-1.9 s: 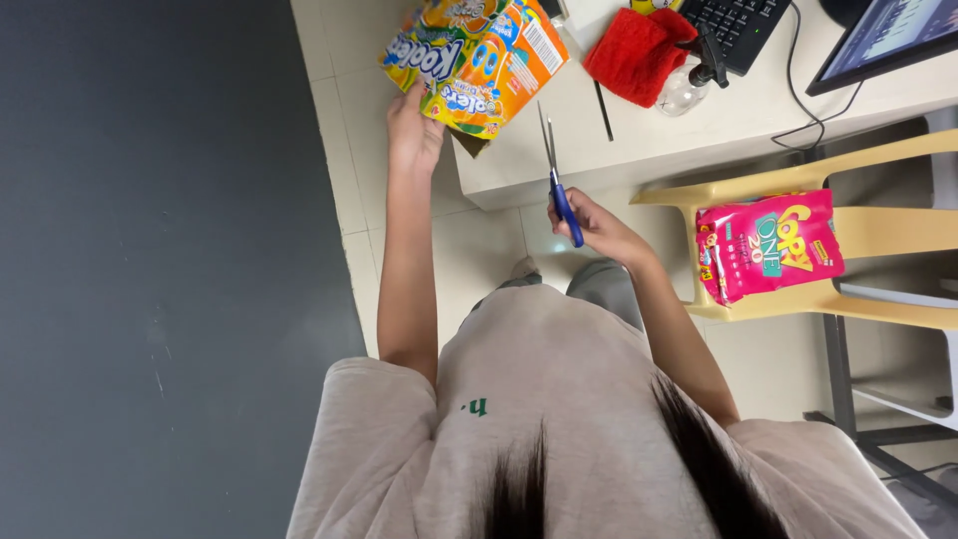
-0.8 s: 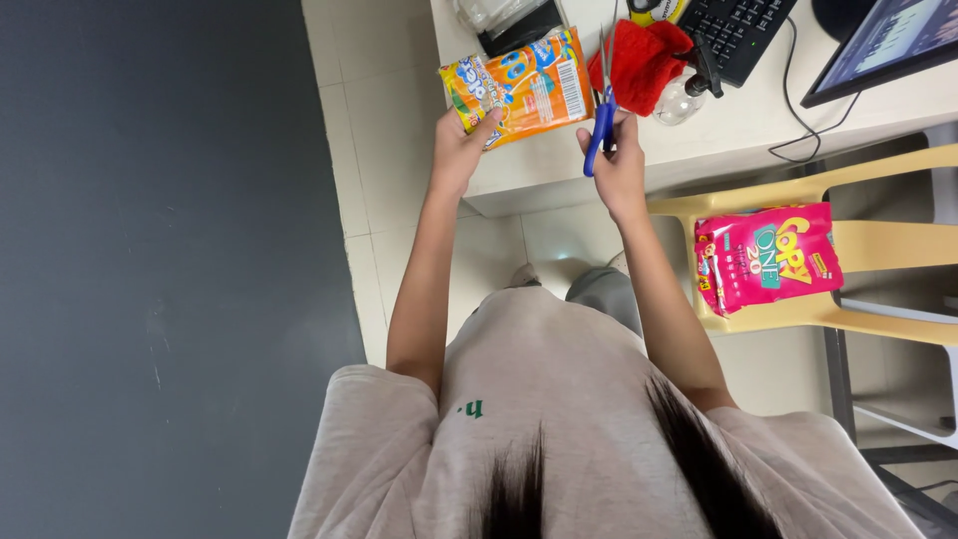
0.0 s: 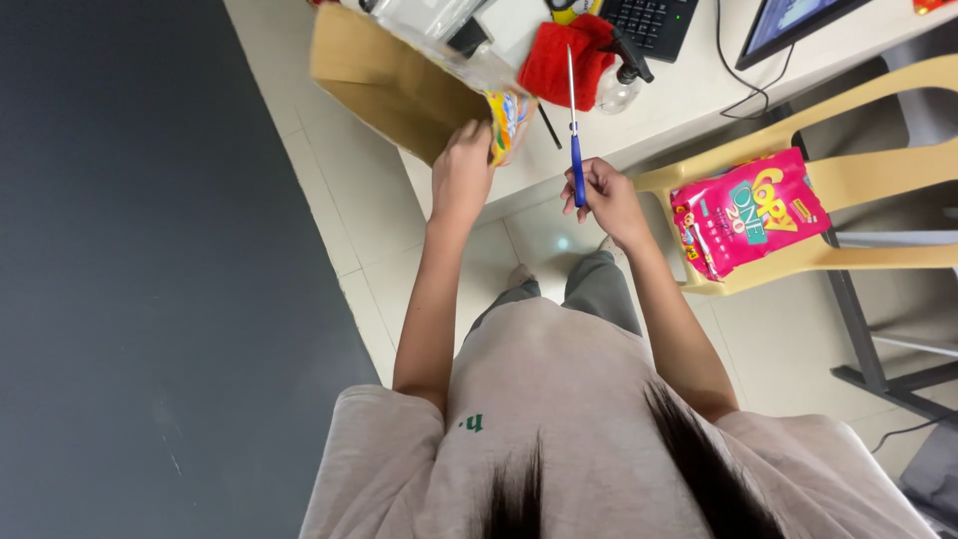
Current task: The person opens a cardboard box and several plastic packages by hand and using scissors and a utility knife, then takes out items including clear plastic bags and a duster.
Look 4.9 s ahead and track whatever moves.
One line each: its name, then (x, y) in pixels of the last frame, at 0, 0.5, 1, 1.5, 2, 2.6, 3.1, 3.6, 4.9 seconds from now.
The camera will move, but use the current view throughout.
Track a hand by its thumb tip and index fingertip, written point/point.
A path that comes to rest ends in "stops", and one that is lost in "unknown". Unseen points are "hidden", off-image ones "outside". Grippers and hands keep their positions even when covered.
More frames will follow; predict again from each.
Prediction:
orange Koolers cardboard box: (419, 93) (444, 128) (448, 117) (448, 117) (448, 117) (448, 117) (448, 117) (448, 117) (444, 129)
blue-handled scissors: (575, 132) (638, 112) outside outside outside outside outside outside hidden
yellow utility knife: hidden hidden hidden outside outside outside outside outside (582, 115)
left hand: (494, 146)/(491, 127) (573, 148)/(571, 124) outside outside outside outside outside outside (544, 165)/(525, 146)
right hand: (576, 179)/(569, 178) (636, 164)/(632, 148) outside outside outside outside outside outside (591, 121)/(581, 126)

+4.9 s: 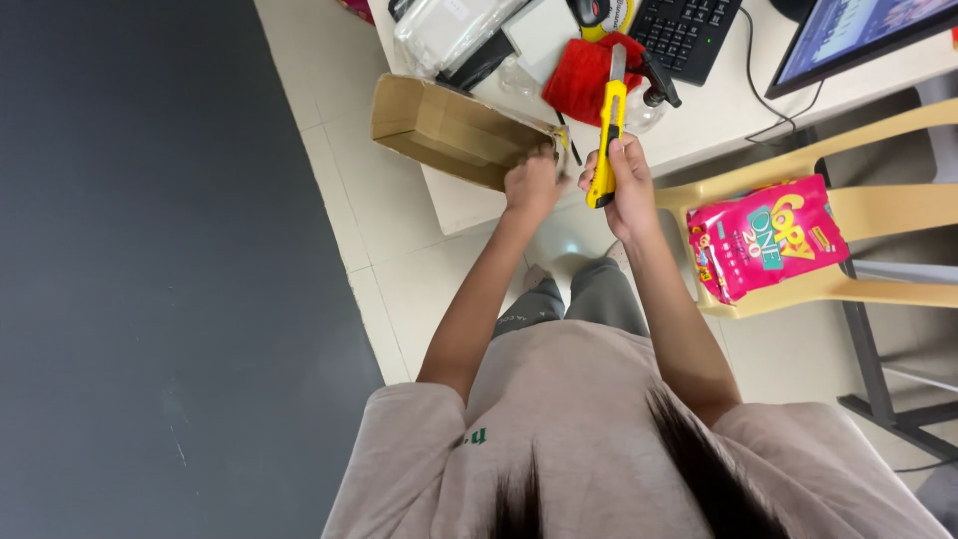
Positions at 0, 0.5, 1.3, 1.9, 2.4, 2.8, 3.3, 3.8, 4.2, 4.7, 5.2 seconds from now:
orange Koolers cardboard box: (467, 135) (500, 112) (514, 127) (515, 126) (512, 121) (514, 124) (518, 132) (521, 131) stops
yellow utility knife: (609, 135) (546, 152) (511, 144) (505, 145) (501, 142) (496, 139) (499, 144) (502, 142) (494, 141) stops
left hand: (565, 178)/(547, 158) (481, 143)/(480, 132) (488, 143)/(478, 135) (485, 142)/(475, 137) (476, 118)/(475, 121) (474, 126)/(469, 134) (478, 131)/(473, 138) (481, 131)/(469, 134) (479, 131)/(471, 139) (478, 131)/(471, 137) (478, 123)/(474, 121)
right hand: (618, 141)/(607, 144) (553, 181)/(554, 133) (526, 175)/(522, 127) (534, 185)/(515, 128) (531, 188)/(510, 129) (524, 176)/(504, 123) (528, 178)/(509, 125) (534, 177)/(511, 128) (524, 172)/(504, 123) (512, 158)/(495, 120) (524, 163)/(500, 117)

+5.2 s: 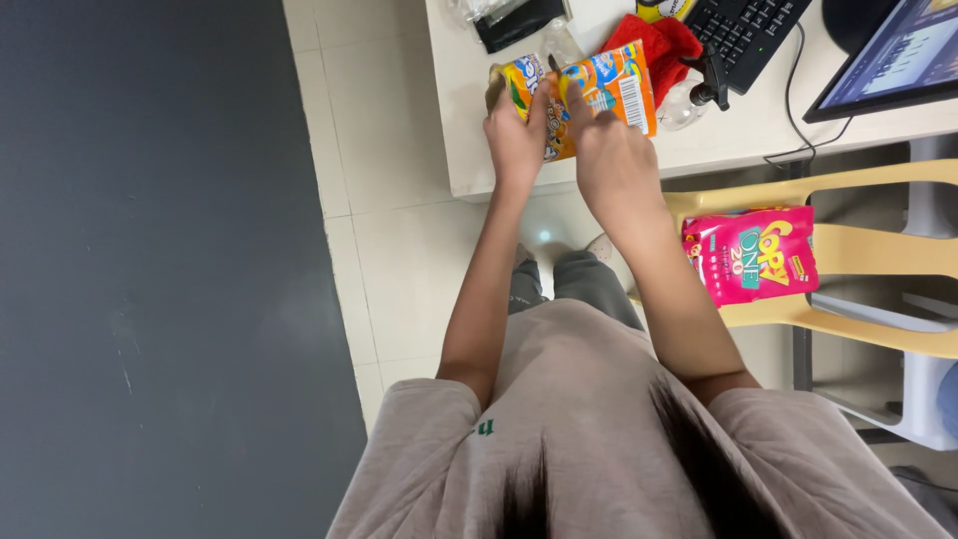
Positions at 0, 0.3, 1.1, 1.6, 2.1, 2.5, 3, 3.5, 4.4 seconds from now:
orange Koolers cardboard box: (575, 96) (568, 85) (579, 92) (580, 106) (569, 110) (575, 124) (575, 129) (571, 131) (567, 131)
yellow utility knife: (569, 99) (558, 90) (577, 104) (583, 123) (593, 183) (627, 211) (607, 212) (600, 200) (595, 207)
left hand: (543, 82)/(537, 79) (537, 76)/(527, 79) (550, 77)/(544, 77) (556, 95)/(547, 94) (564, 133)/(557, 129) (563, 139)/(560, 143) (564, 146)/(555, 140) (573, 149)/(564, 142) (576, 147)/(563, 137)
right hand: (591, 137)/(579, 80) (585, 132)/(573, 76) (599, 147)/(590, 96) (588, 165)/(595, 117) (593, 219)/(602, 178) (631, 250)/(641, 211) (615, 246)/(621, 208) (615, 232)/(608, 192) (599, 233)/(602, 199)

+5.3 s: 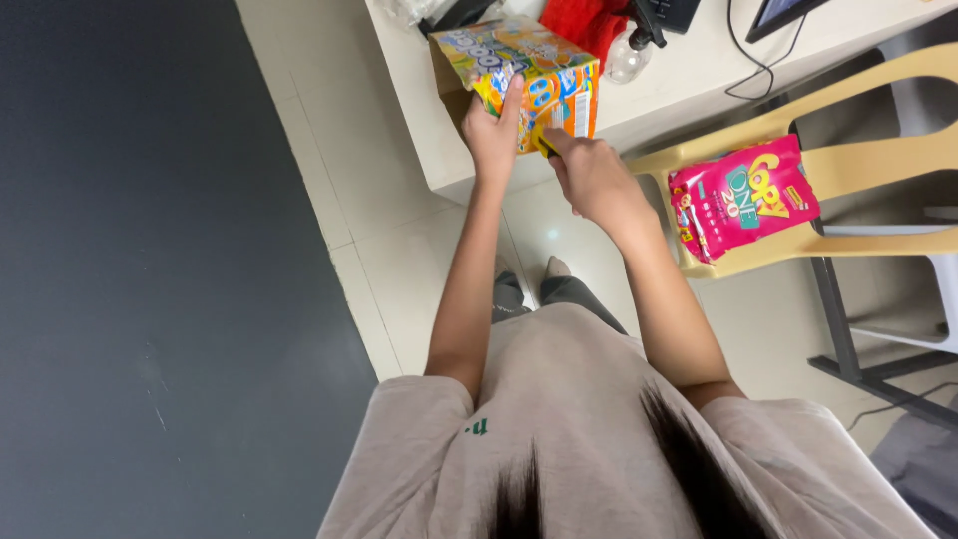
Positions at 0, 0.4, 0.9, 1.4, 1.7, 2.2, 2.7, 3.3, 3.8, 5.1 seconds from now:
orange Koolers cardboard box: (518, 81) (518, 84) (520, 80) (523, 67) (531, 62) (530, 86) (515, 54) (504, 55) (502, 56) (514, 54)
yellow utility knife: (545, 144) (542, 129) (541, 134) (540, 132) (540, 128) (547, 108) (542, 98) (526, 97) (522, 98) (527, 131)
left hand: (518, 81)/(509, 81) (526, 101)/(510, 102) (523, 96)/(511, 94) (514, 72)/(502, 74) (520, 63)/(505, 69) (517, 76)/(507, 78) (512, 74)/(504, 58) (498, 82)/(491, 62) (497, 81)/(488, 64) (497, 100)/(491, 97)
right hand: (552, 158)/(546, 136) (553, 149)/(547, 113) (552, 155)/(547, 123) (561, 165)/(550, 128) (552, 150)/(545, 117) (562, 129)/(553, 90) (569, 143)/(551, 89) (552, 142)/(532, 85) (546, 141)/(528, 87) (538, 168)/(526, 112)

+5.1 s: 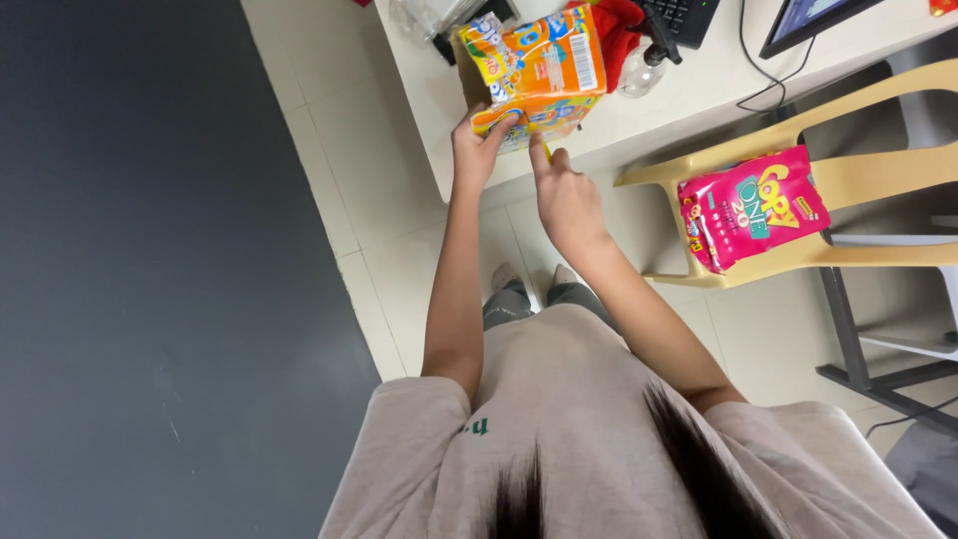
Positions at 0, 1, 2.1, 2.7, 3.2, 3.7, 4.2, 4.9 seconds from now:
yellow utility knife: (543, 148) (526, 126) (528, 139) (526, 128) (526, 138) stops
right hand: (555, 184)/(543, 130) (542, 168)/(531, 117) (545, 185)/(536, 132) (539, 169)/(532, 120) (541, 183)/(533, 132) (540, 171)/(534, 125) stops

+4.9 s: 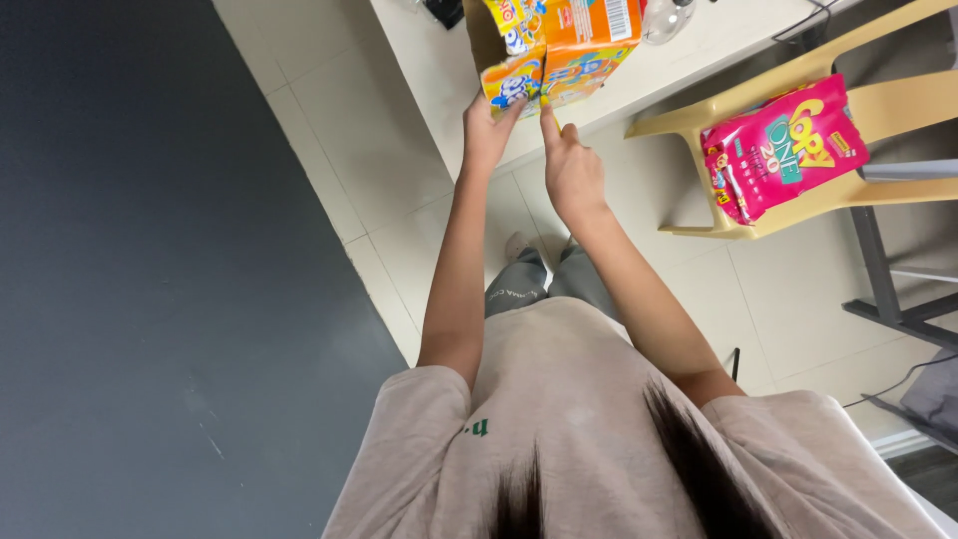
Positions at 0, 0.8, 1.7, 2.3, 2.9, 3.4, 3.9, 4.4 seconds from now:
yellow utility knife: (549, 114) (541, 107) (543, 102) (541, 99) (541, 108) (534, 99) (539, 110) (546, 119)
right hand: (563, 155)/(552, 103) (556, 145)/(546, 98) (558, 151)/(550, 101) (554, 137)/(544, 87) (559, 153)/(548, 105) (551, 136)/(538, 91) (553, 146)/(544, 105) (563, 163)/(553, 116)

